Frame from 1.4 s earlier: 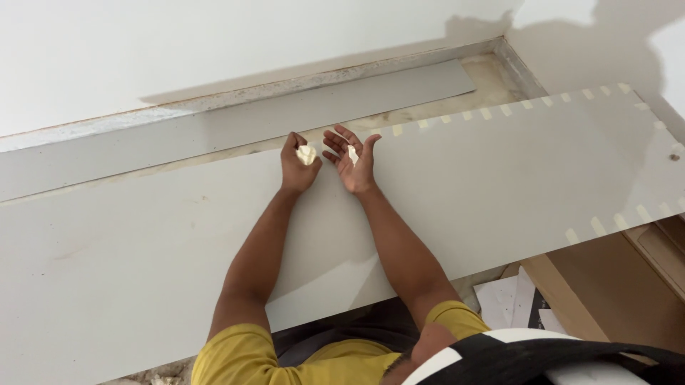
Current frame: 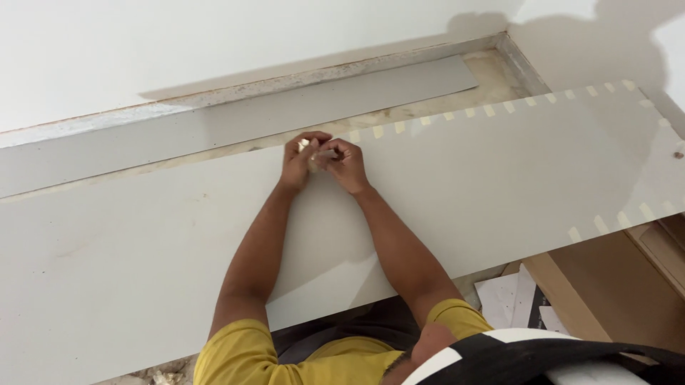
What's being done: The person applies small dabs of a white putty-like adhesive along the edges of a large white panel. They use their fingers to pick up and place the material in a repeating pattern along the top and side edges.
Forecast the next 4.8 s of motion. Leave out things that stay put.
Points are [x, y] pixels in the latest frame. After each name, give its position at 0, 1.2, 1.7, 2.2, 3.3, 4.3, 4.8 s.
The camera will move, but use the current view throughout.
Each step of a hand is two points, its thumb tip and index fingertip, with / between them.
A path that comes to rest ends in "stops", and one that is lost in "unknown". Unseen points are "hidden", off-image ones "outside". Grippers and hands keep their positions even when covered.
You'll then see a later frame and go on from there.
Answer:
crumpled ball of masking tape: [306, 148] [331, 163] [336, 160] [344, 144] [354, 169] [261, 227] [294, 204]
left hand: [313, 140]/[319, 137] [293, 153]/[298, 153] [294, 148]/[292, 149] [297, 150]/[295, 147] [315, 153]/[303, 152] unknown
right hand: [315, 157]/[317, 150] [312, 167]/[326, 164] [335, 138]/[337, 155] [340, 146]/[343, 138] [348, 167]/[348, 162] [266, 237]/[254, 218] [289, 218]/[280, 197]

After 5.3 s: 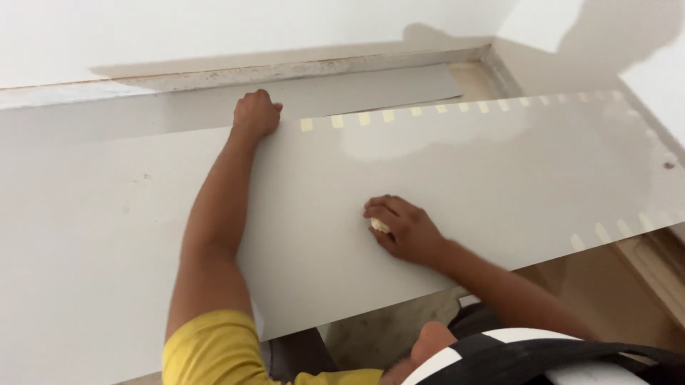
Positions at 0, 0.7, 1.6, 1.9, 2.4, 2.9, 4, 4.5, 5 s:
crumpled ball of masking tape: [379, 225] [404, 238] [405, 254] [415, 251] [427, 253] [428, 257] [431, 253] [477, 216] [449, 248]
masking tape strip: [306, 125] [306, 125] [321, 153] [316, 152] [310, 153] [309, 152] [324, 126] hidden hidden
left hand: [275, 109]/[265, 110] [302, 93]/[290, 71] [310, 157]/[312, 146] [301, 149]/[307, 144] [297, 154]/[300, 146] [306, 155]/[301, 150] [311, 119]/[293, 94] [392, 196]/[395, 167] [323, 143]/[336, 143]
right hand: [371, 233]/[367, 218] [387, 252]/[399, 192] [395, 270]/[404, 244] [411, 271]/[409, 234] [426, 274]/[418, 233] [427, 278]/[417, 234] [429, 278]/[423, 226] [455, 234]/[463, 205] [445, 267]/[444, 241]

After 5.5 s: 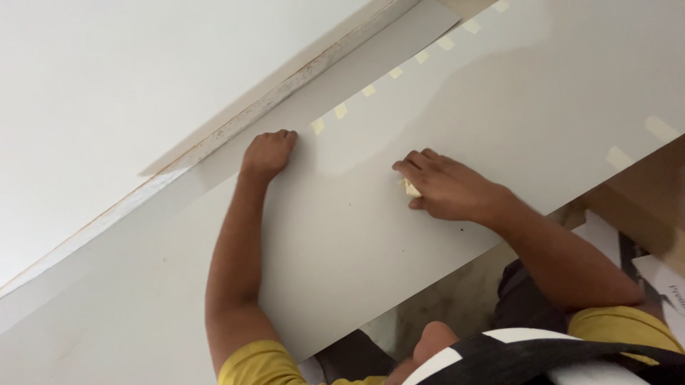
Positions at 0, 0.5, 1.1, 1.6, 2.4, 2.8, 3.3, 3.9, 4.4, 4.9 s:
crumpled ball of masking tape: [411, 188] [408, 190] [402, 196] [400, 195] [439, 144] [416, 184] [414, 182] [411, 185] [411, 189] [398, 183]
masking tape strip: [318, 126] [318, 126] [318, 126] [318, 126] [311, 140] [308, 144] [308, 140] [301, 133] hidden hidden
left hand: [281, 145]/[287, 137] [277, 144]/[277, 140] [296, 143]/[289, 151] [267, 138]/[261, 142] [383, 141]/[367, 91] [310, 158]/[304, 140] [300, 138]/[293, 141] [304, 127]/[296, 129] [302, 120]/[292, 127] [286, 108]/[269, 110]
right hand: [411, 206]/[398, 164] [408, 205]/[401, 188] [405, 216]/[392, 196] [400, 217]/[378, 183] [405, 159]/[419, 112] [405, 208]/[398, 171] [404, 206]/[397, 170] [430, 193]/[396, 161] [410, 219]/[394, 172] [388, 202]/[380, 165]

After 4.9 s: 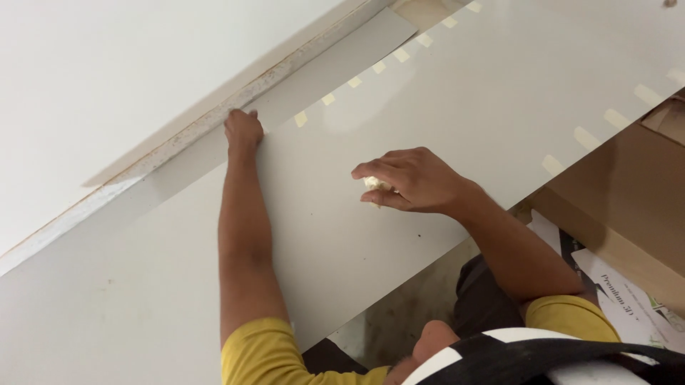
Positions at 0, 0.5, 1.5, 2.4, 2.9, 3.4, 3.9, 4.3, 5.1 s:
crumpled ball of masking tape: [375, 183] [379, 159] hidden hidden [559, 247] [511, 173] [418, 147] [477, 128] [453, 155]
masking tape strip: [301, 119] [301, 119] [301, 119] [296, 114] [289, 131] [325, 123] [407, 105] [461, 94] hidden
masking tape strip: [329, 99] [329, 99] [329, 99] [329, 99] [329, 99] [329, 99] hidden hidden [315, 119]
left hand: [255, 113]/[238, 115] [360, 135]/[351, 89] [288, 129]/[281, 136] [272, 109]/[264, 100] [301, 136]/[291, 133] [271, 132]/[257, 122] [400, 103]/[384, 47] [332, 130]/[323, 110] [310, 126]/[306, 120]
right hand: [366, 201]/[356, 166] [358, 182]/[367, 117] [636, 356]/[622, 359] outside/[677, 327] [643, 252]/[571, 198] [522, 177]/[526, 121] [394, 152]/[410, 80] [461, 125]/[464, 98] [428, 159]/[438, 142]

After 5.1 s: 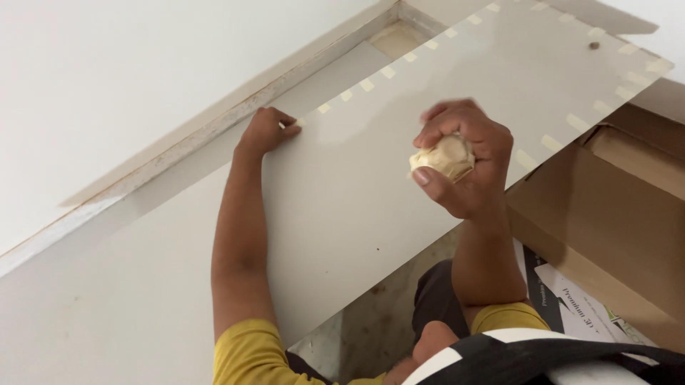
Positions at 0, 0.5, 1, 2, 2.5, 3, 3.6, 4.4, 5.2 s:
crumpled ball of masking tape: [443, 158] [430, 164] [440, 110] [496, 64] [410, 58] [380, 92] [435, 95] [451, 79] [441, 68]
masking tape strip: [300, 123] [296, 120] [288, 116] [274, 108] [270, 92] [265, 72] hidden hidden hidden
masking tape strip: [323, 108] [323, 108] [323, 108] [323, 108] [323, 108] [323, 108] [323, 108] hidden [303, 96]
left hand: [294, 130]/[290, 123] [291, 124]/[288, 127] [287, 123]/[295, 122] [266, 99]/[269, 114] [252, 113]/[242, 118] [249, 69]/[244, 64] [325, 96]/[320, 78] [294, 106]/[295, 108] [298, 108]/[290, 113]
right hand: [419, 162]/[429, 146] [452, 159]/[434, 146] [439, 145]/[457, 86] [491, 104]/[541, 48] [405, 103]/[453, 33] [365, 119]/[396, 43] [418, 89]/[428, 73] [468, 104]/[461, 69] [442, 83]/[481, 35]

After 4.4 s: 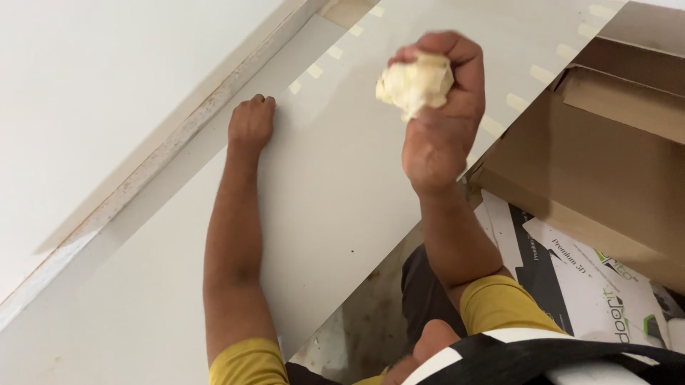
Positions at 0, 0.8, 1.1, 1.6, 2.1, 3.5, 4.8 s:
crumpled ball of masking tape: [415, 83] [405, 67] [401, 69] [369, 102] [426, 69] [400, 64] [392, 76]
masking tape strip: hidden [267, 105] [276, 92] [305, 48] hidden hidden hidden
left hand: [265, 110]/[266, 111] [269, 110]/[262, 116] [244, 117]/[241, 123] [309, 46]/[277, 6] [299, 88]/[287, 63] [275, 96]/[276, 100] [267, 95]/[263, 98]
right hand: [437, 110]/[424, 71] [408, 84]/[443, 24] [398, 88]/[435, 25] [365, 120]/[366, 57] [405, 78]/[426, 48] [421, 66]/[405, 44] [373, 89]/[403, 25]

